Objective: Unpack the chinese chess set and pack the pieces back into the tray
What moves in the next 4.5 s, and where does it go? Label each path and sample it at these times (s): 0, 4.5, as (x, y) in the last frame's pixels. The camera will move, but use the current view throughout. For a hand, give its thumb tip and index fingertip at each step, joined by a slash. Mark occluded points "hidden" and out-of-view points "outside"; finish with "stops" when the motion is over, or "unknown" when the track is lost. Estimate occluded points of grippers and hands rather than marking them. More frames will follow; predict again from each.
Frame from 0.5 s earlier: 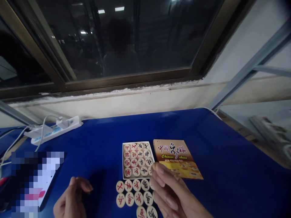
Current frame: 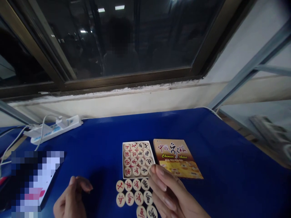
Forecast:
left hand: (76, 178)/(85, 191) (82, 174)/(84, 176)

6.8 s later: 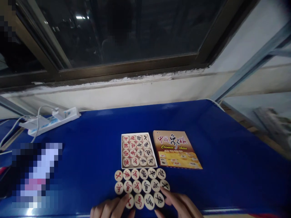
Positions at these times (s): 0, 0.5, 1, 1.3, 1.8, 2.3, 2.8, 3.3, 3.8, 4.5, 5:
red cannon chess piece: (133, 145) (133, 145) (133, 145) (133, 145) (133, 145) (133, 145) (133, 145) (133, 146) (133, 154) (129, 174) (134, 175)
black soldier chess piece: (140, 145) (140, 145) (140, 145) (140, 145) (140, 145) (140, 145) (139, 145) (139, 147) (141, 151) (147, 173) (144, 172)

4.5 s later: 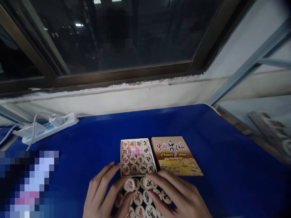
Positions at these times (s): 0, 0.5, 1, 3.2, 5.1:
red cannon chess piece: (130, 185) (135, 185) stops
left hand: (125, 190)/(128, 179) (131, 190)/(132, 180) (125, 181)/(130, 173) (120, 165)/(125, 158) (107, 178)/(110, 167)
right hand: (154, 187)/(146, 178) (152, 188)/(143, 177) (154, 167)/(146, 164) (148, 155)/(144, 149) (166, 166)/(159, 160)

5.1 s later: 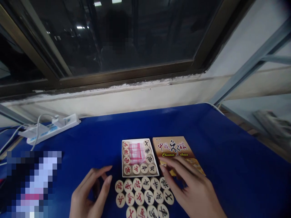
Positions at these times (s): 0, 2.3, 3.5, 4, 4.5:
red elephant chess piece: (126, 152) (126, 152) hidden hidden (131, 199)
black elephant chess piece: (148, 151) (148, 151) hidden hidden (160, 197)
left hand: (109, 177)/(111, 167) (122, 177)/(127, 168) unknown
right hand: (167, 166)/(160, 160) (162, 172)/(152, 164) unknown

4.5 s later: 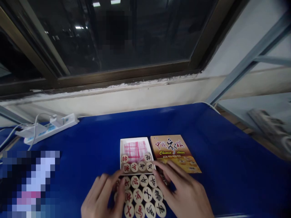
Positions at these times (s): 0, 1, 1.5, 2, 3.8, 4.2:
red general chess piece: (125, 159) hidden hidden hidden (118, 197) (118, 197)
black cannon chess piece: (148, 157) (168, 188) hidden hidden (168, 194) (168, 194)
red soldier chess piece: (134, 167) (134, 167) (134, 167) (134, 167) hidden (141, 213)
black soldier chess piece: (142, 166) (142, 166) (142, 166) (142, 166) hidden (152, 211)
right hand: (160, 169)/(154, 163) (168, 186)/(162, 175) unknown

